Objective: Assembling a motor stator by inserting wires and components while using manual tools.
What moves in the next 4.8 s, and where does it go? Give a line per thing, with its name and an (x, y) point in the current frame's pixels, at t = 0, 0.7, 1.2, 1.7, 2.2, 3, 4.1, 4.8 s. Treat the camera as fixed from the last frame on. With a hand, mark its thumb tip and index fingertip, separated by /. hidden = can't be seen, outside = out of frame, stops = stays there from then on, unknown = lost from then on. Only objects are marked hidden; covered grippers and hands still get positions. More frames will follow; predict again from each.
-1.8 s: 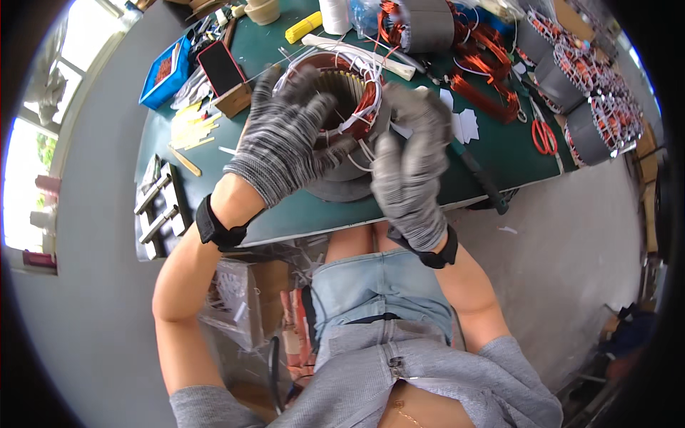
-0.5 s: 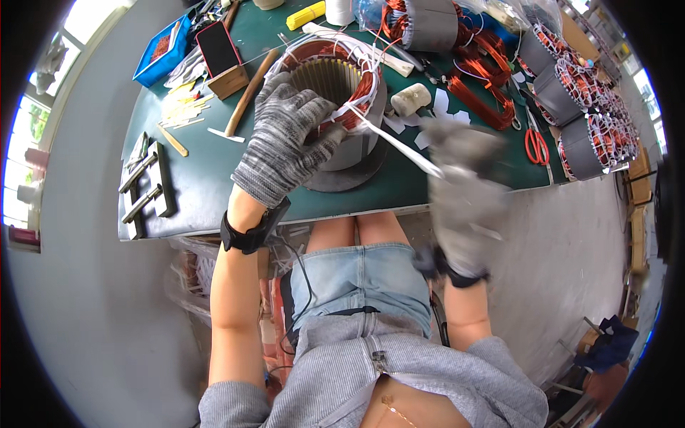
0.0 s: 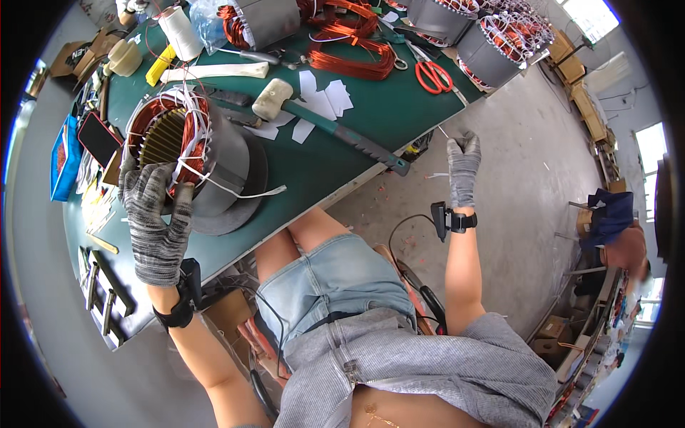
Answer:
stator with copper windings: (187, 150) (185, 149) (181, 147) (182, 142) (186, 133) (183, 144) (182, 142) (185, 147)
white lacing cord: (233, 194) (233, 194) (248, 186) (231, 203) (184, 230) (238, 150) (251, 137) (257, 194)
left hand: (180, 188)/(170, 168) (198, 179)/(183, 161) (200, 179)/(183, 164) (206, 172)/(190, 155) (206, 166)/(193, 145) (213, 162)/(194, 146) (211, 166)/(197, 155) (202, 170)/(189, 157)
right hand: (450, 143)/(458, 130) (431, 105)/(439, 87) (267, 219)/(269, 199) (226, 151)/(226, 142) (197, 186)/(194, 199) (269, 131)/(280, 133) (271, 114)/(262, 129) (298, 206)/(306, 202)

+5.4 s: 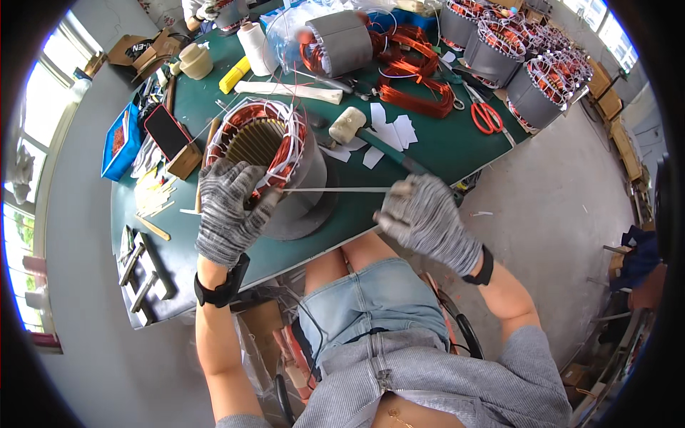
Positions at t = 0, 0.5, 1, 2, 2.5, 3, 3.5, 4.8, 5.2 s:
white lacing cord: (337, 189) (323, 205) (323, 205) (323, 205) (323, 205) (323, 205) (333, 191) (316, 200) (321, 196)
white mallet with green handle: (387, 150) (387, 150) (381, 117) (376, 186) stops
red lighter: hidden hidden hidden hidden (124, 189) (361, 186) (311, 184) (333, 167) (329, 169)
left hand: (276, 191)/(266, 171) (263, 213)/(258, 185) (300, 196)/(277, 173) (151, 185)/(152, 180) (119, 190)/(117, 191) (315, 222)/(297, 202) (345, 222)/(347, 204) (364, 239)/(359, 216) (371, 232)/(368, 209)
right hand: (385, 226)/(389, 219) (377, 240)/(365, 211) (423, 141)/(406, 126) (415, 215)/(402, 204) (348, 255)/(320, 233) (354, 202)/(350, 190) (314, 173)/(290, 144) (327, 180)/(323, 154) (327, 186)/(318, 148)

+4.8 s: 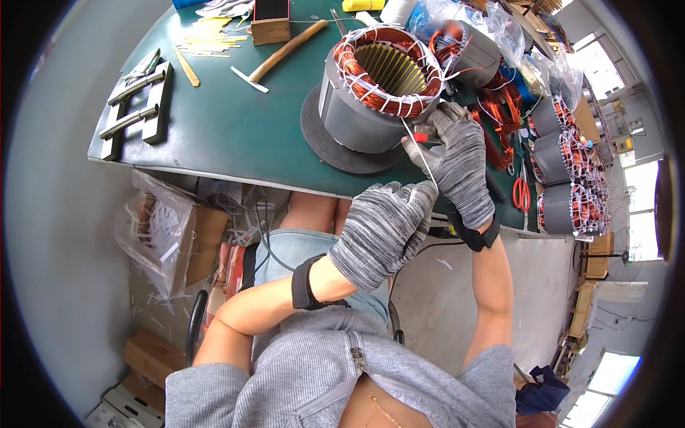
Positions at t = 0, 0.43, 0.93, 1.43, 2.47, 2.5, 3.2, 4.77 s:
stator with copper windings: (380, 86) (380, 86) (380, 86) (380, 86) (380, 86) (380, 86) (381, 82) (357, 94)
white lacing cord: (418, 150) (424, 150) (429, 150) (431, 150) (104, 171) (105, 174) hidden hidden
red lighter: (422, 137) (413, 136) (417, 138) (420, 136) (411, 131) (410, 130) (438, 145) hidden
left hand: (417, 211)/(431, 189) (424, 210)/(440, 190) (427, 203)/(438, 186) (432, 204)/(442, 188) (142, 197)/(127, 166) (148, 198)/(133, 166) (405, 128)/(391, 92) (299, 55)/(315, 49)
right hand: (408, 142)/(423, 121) (402, 147)/(418, 113) (398, 144)/(417, 117) (403, 145)/(421, 120) (401, 135)/(417, 116) (401, 133)/(417, 115) (428, 151)/(440, 137) (424, 61)/(411, 55)

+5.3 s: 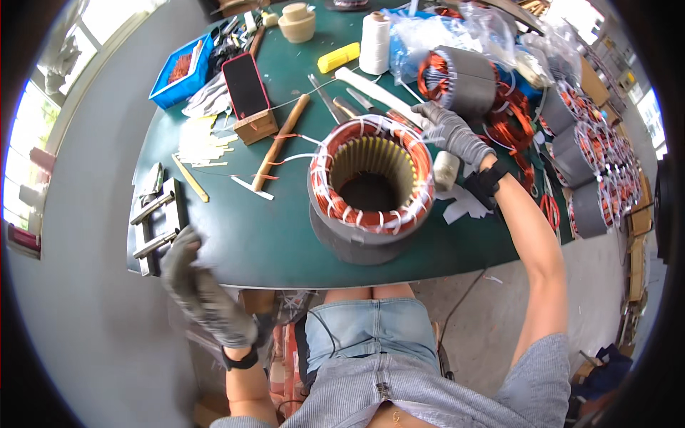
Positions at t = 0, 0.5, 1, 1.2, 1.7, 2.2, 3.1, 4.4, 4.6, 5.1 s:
stator with copper windings: (371, 182) (381, 220) (375, 214) (383, 213) (384, 216) (381, 222) (395, 221) (357, 230) (357, 227) (345, 221)
white mallet with green handle: (471, 189) (471, 189) (471, 189) (471, 189) (471, 189) (471, 189) (471, 189) (471, 189) (471, 189) (464, 213)
long white plastic stick: (380, 95) (404, 85) (376, 93) outside (332, 95) (406, 125) (523, 221) (452, 150) stops
left hand: (201, 268)/(196, 246) (342, 185)/(327, 140) (308, 176)/(317, 183) (306, 185)/(317, 204) (307, 189)/(317, 215) (307, 188)/(318, 212) (351, 187)/(331, 167) (331, 179)/(320, 168) (333, 177)/(324, 166) (331, 165)/(314, 141)
right hand: (424, 122)/(417, 108) (459, 168)/(456, 133) (478, 233)/(464, 194) (456, 202)/(439, 141) (451, 216)/(431, 168) (452, 249)/(454, 202) (517, 295)/(526, 273) (461, 171)/(458, 188) (460, 175)/(457, 196) (488, 233)/(491, 216)

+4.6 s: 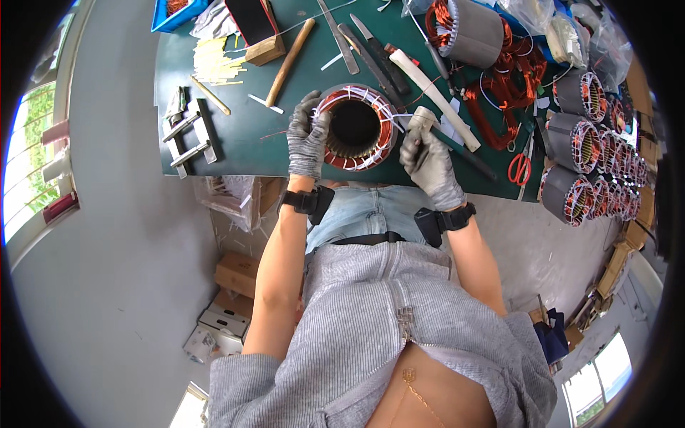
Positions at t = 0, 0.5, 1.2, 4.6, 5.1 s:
white mallet with green handle: (454, 147) (444, 138) (564, 62) hidden hidden
left hand: (327, 113)/(321, 100) (327, 101)/(314, 79) (328, 141)/(320, 120) (301, 151)/(305, 136) (307, 145)/(313, 131)
right hand: (427, 129)/(420, 143) (460, 162)/(468, 149) (554, 138)/(547, 114) (472, 29)/(462, 31) (463, 115)/(452, 111)

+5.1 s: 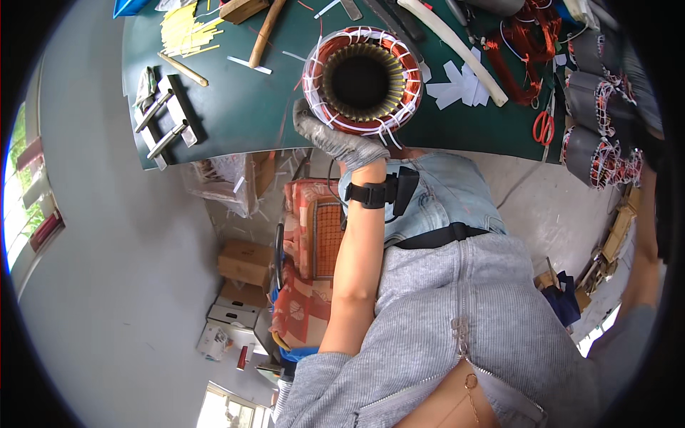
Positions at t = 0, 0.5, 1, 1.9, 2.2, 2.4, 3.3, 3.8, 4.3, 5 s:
stator with copper windings: (362, 82) (360, 80) (372, 82) (352, 80) (360, 74) (364, 69) (375, 67) (373, 72) stops
white mallet with green handle: hidden hidden (446, 99) outside (435, 107) (450, 93) (550, 5) (503, 58) (458, 40) (438, 47)
left hand: (311, 101)/(316, 84) (299, 106)/(305, 89) (294, 100)/(309, 78) (298, 113)/(282, 93) (285, 120)/(265, 106) (301, 109)/(275, 96) (305, 95)/(294, 80) (355, 102)/(319, 79) outside unknown
right hand: (536, 56)/(511, 52) (581, 156)/(571, 127) (517, 129)/(504, 123) (537, 129)/(518, 94) (501, 145)/(500, 136) (553, 104)/(539, 81) (530, 78)/(532, 41) (505, 110)/(511, 100) (458, 77)/(462, 71) (421, 92)/(424, 84)

